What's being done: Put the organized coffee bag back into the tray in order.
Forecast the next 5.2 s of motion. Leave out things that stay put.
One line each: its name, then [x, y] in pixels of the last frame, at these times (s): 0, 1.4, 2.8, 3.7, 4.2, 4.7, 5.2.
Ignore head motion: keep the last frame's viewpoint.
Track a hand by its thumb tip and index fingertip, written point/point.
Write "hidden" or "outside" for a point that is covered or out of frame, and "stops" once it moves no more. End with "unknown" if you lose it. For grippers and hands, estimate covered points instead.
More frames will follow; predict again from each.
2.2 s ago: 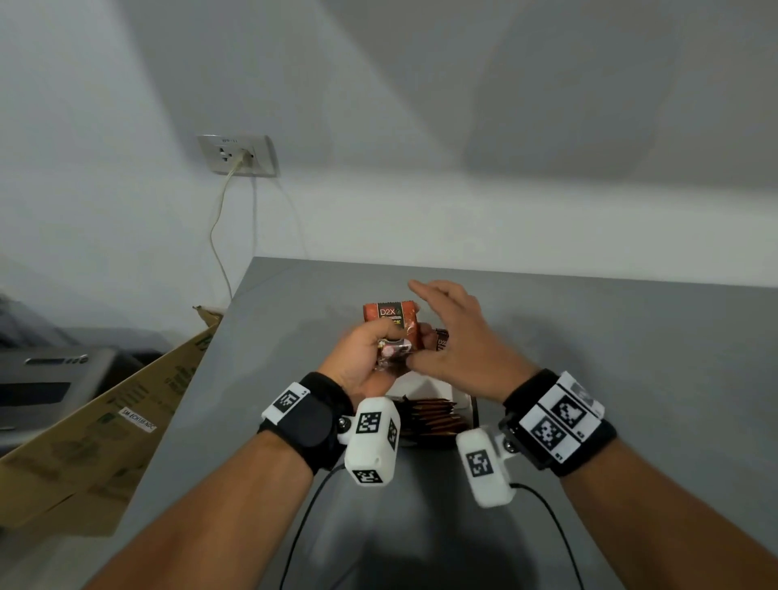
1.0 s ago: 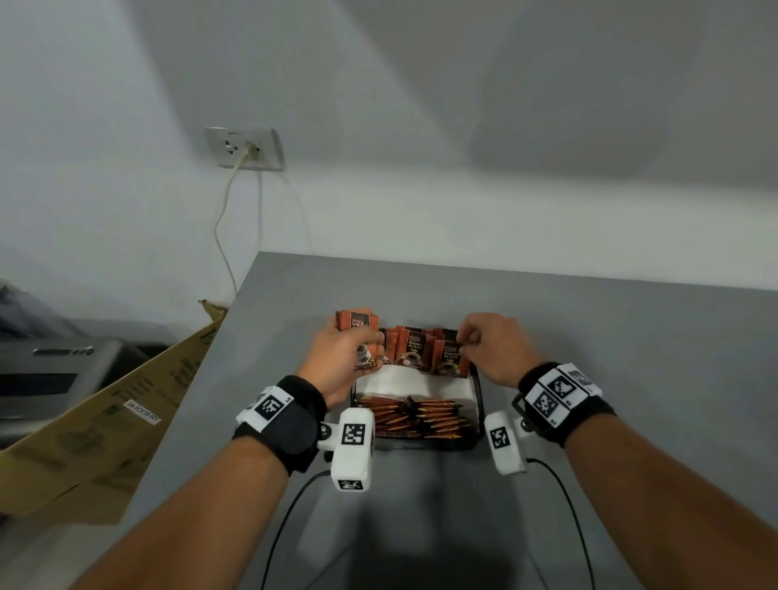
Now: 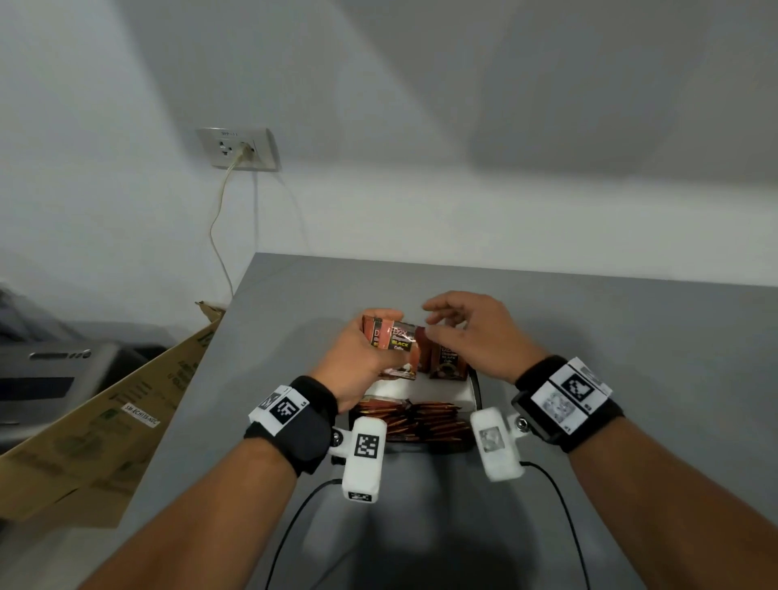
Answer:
stack of orange coffee sachets: [391, 339] [369, 338] [344, 332] [326, 336] [343, 330] [315, 336] [328, 340]
left hand: [408, 363]/[401, 320] [389, 350]/[380, 314] [361, 343]/[356, 318] [338, 344]/[339, 320] [364, 349]/[349, 319] [323, 345]/[325, 331] [339, 350]/[335, 332]
right hand: [428, 327]/[422, 310] [398, 325]/[391, 315] [380, 321]/[374, 306] [392, 348]/[380, 348] [372, 323]/[368, 313] [395, 351]/[382, 351] [395, 347]/[386, 344]

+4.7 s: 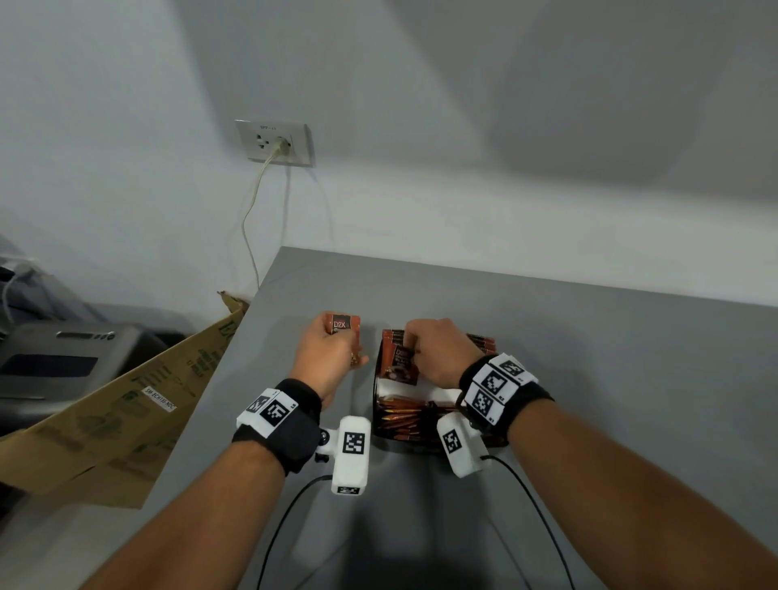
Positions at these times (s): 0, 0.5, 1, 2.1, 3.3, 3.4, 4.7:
stack of orange coffee sachets: [344, 332] [357, 337] [428, 319] hidden hidden hidden hidden
stack of orange coffee sachets: hidden hidden hidden hidden [409, 355] [407, 355] [437, 342]
left hand: [351, 342]/[355, 328] [367, 347]/[363, 330] [396, 334]/[394, 318] [399, 417]/[414, 384] [405, 369]/[409, 345] [402, 364]/[406, 342] [454, 315]/[449, 303]
right hand: [422, 352]/[408, 352] [421, 348]/[412, 344] [446, 317]/[434, 312] [453, 373]/[448, 365] [449, 393]/[447, 381] [446, 394]/[444, 371] [453, 347]/[453, 313]

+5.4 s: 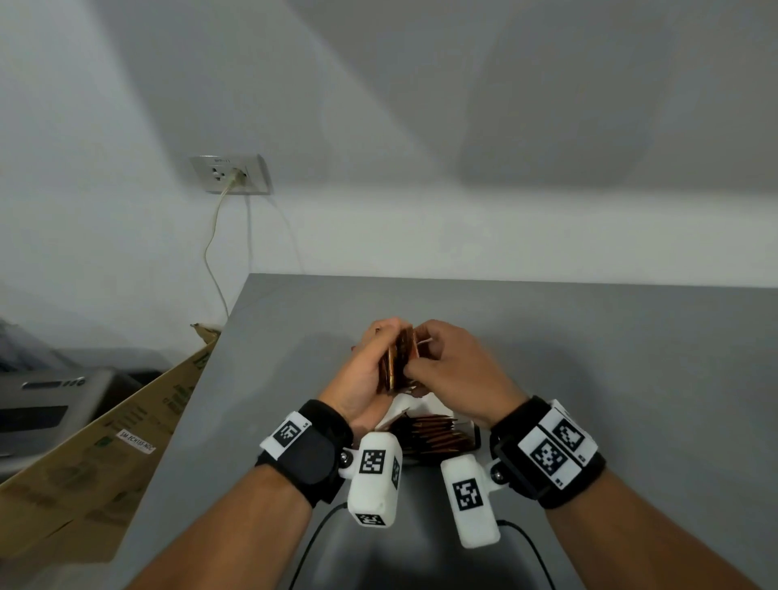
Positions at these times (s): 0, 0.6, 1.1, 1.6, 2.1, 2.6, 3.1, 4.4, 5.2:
stack of orange coffee sachets: [400, 359] [404, 353] [402, 352] [411, 351] [411, 354] [415, 360] [402, 364] [361, 368] [376, 373]
left hand: [399, 322]/[413, 328] [404, 350]/[394, 324] [400, 345]/[407, 327] [409, 365]/[403, 334] [404, 355]/[405, 335] [388, 320]/[423, 336] [422, 375]/[426, 330] [369, 367]/[371, 342] [390, 386]/[395, 354]
right hand: [406, 366]/[401, 351] [433, 352]/[418, 342] [410, 357]/[409, 354] [433, 346]/[418, 335] [438, 346]/[421, 338] [415, 364]/[396, 341] [394, 413]/[382, 333] [454, 366]/[442, 362] [452, 354]/[449, 342]

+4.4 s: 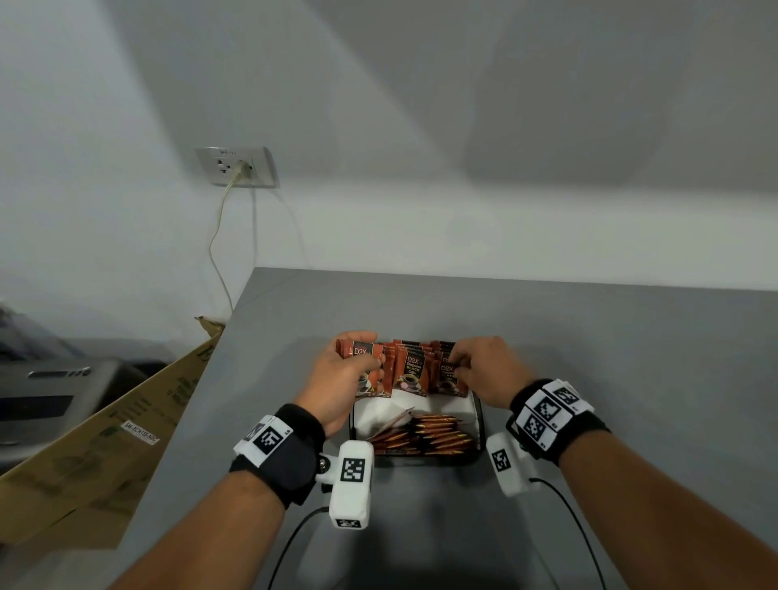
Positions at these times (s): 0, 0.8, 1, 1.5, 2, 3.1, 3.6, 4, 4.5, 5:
stack of orange coffee sachets: [366, 366] [381, 372] [406, 359] [371, 364] [374, 368] [341, 364] [366, 369] [349, 355] [349, 365] [386, 365]
left hand: [374, 366]/[376, 340] [395, 385]/[400, 354] [426, 384]/[420, 346] [385, 369]/[385, 348] [383, 379]/[392, 355] [361, 369]/[359, 357] [371, 377]/[378, 358] [368, 360]/[373, 346] [359, 379]/[366, 364] [383, 378]/[388, 358]
right hand: [460, 366]/[448, 362] [458, 354]/[456, 342] [431, 359]/[421, 347] [468, 373]/[452, 372] [466, 368]/[453, 364] [431, 360]/[417, 362] [428, 352]/[421, 351] [430, 353]/[420, 350] [431, 368]/[425, 369] [401, 356]/[392, 352]

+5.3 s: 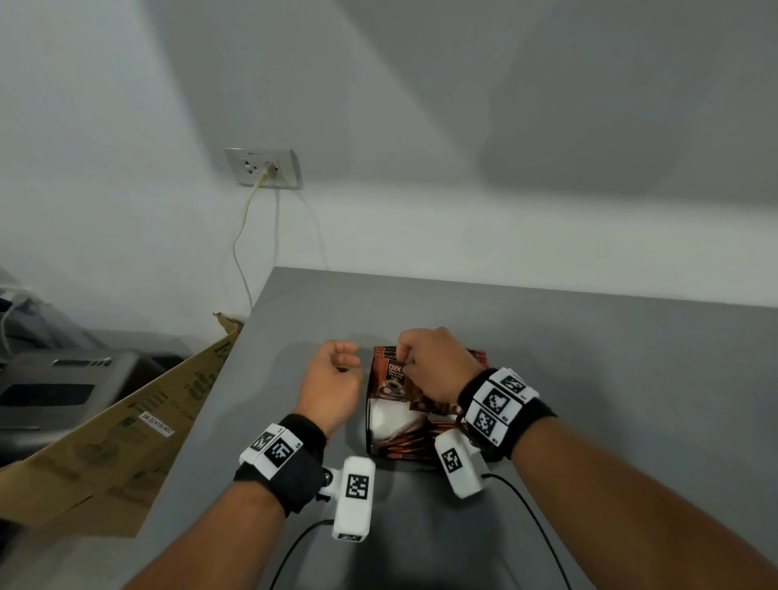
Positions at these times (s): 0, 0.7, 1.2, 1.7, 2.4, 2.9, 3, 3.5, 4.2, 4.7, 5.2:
stack of orange coffee sachets: hidden hidden [439, 427] [429, 425] [445, 424] [448, 408] [455, 388] [426, 368] [440, 372] [437, 363] [441, 354]
left hand: [354, 373]/[358, 351] [411, 419]/[409, 392] [406, 423]/[412, 406] [394, 415]/[413, 419] [407, 436]/[409, 427] [410, 436]/[412, 428] [426, 432]/[418, 413] [439, 354]/[453, 347] [449, 359]/[452, 334] [437, 353]/[448, 359] [445, 356]/[438, 328]
right hand: [412, 362]/[401, 366] [443, 394]/[433, 387] [448, 429]/[440, 413] [450, 412]/[444, 424] [451, 439]/[440, 415] [458, 413]/[441, 397] [463, 400]/[453, 382] [432, 371]/[443, 336] [440, 386]/[422, 347] [446, 398]/[436, 370] [466, 337]/[465, 336]

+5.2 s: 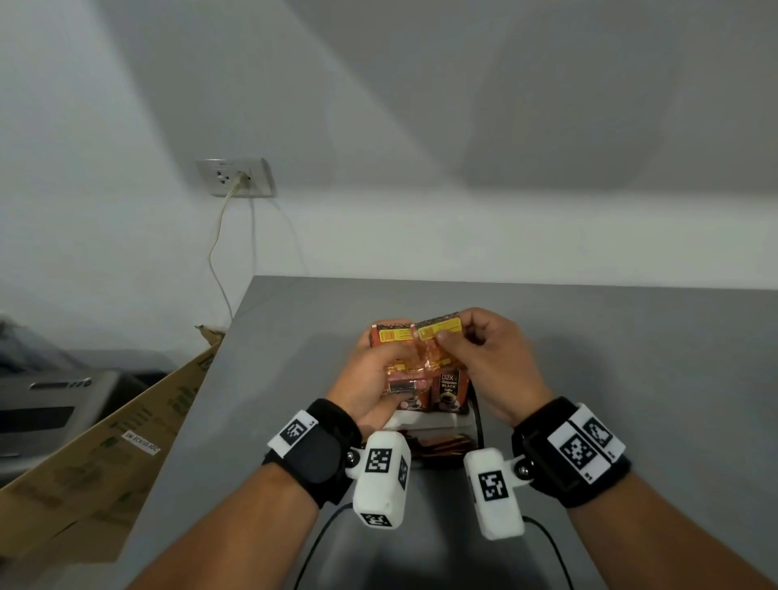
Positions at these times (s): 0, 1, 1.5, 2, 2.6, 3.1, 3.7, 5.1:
stack of orange coffee sachets: [416, 352] [391, 342] [372, 348] [388, 347] [393, 341] [387, 355] [394, 365] [404, 370]
small bunch of orange coffee sachets: hidden [439, 372] [426, 361] [449, 337] [457, 328] [446, 327] [445, 341] hidden
left hand: [420, 354]/[412, 326] [400, 339]/[396, 323] [393, 367]/[402, 330] [403, 347]/[400, 327] [408, 363]/[405, 323] [392, 352]/[402, 324] [396, 359]/[410, 336] [426, 380]/[411, 315]
right hand: [439, 333]/[438, 333] [446, 357]/[437, 359] [429, 356]/[430, 353] [449, 340]/[440, 321] [458, 325]/[445, 318] [454, 324]/[440, 319] [453, 336]/[436, 331] [395, 414]/[380, 337]

